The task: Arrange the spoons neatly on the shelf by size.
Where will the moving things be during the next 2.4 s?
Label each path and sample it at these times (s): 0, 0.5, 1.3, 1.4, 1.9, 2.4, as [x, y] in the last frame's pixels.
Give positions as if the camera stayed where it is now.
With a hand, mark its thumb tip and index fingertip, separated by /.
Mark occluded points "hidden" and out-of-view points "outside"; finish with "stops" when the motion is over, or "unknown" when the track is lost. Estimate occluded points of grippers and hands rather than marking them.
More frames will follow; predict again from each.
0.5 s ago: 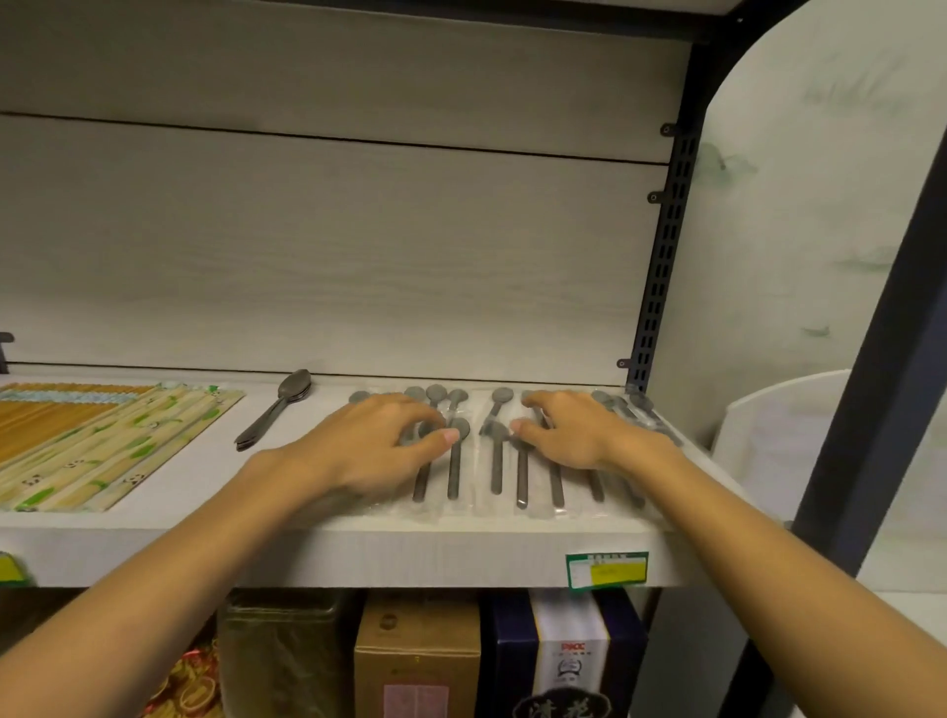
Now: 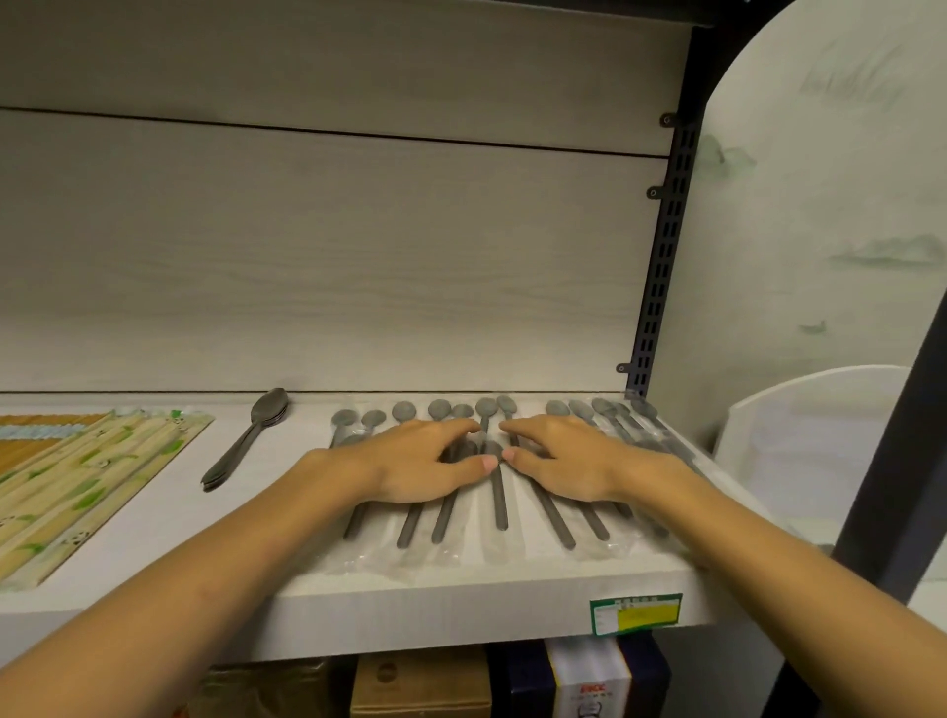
plastic-wrapped small spoon: [414, 512] [418, 514] [435, 511] stops
plastic-wrapped small spoon: [448, 500] [453, 496] [460, 491] [461, 491] [497, 500] [466, 496]
plastic-wrapped small spoon: [543, 502] [541, 497] [555, 493] [555, 493] [559, 493] [566, 501]
plastic-wrapped small spoon: [584, 508] [586, 509] [586, 484] [586, 485] hidden hidden
left hand: [495, 459]/[484, 443] [481, 461]/[460, 457] [468, 463]/[453, 426] [469, 454]/[456, 414] [559, 528]/[537, 494] [417, 481]/[412, 444]
right hand: [502, 450]/[506, 445] [521, 449]/[559, 476] [552, 427]/[560, 400] [559, 429]/[567, 402] [567, 486]/[566, 441] [556, 449]/[555, 406]

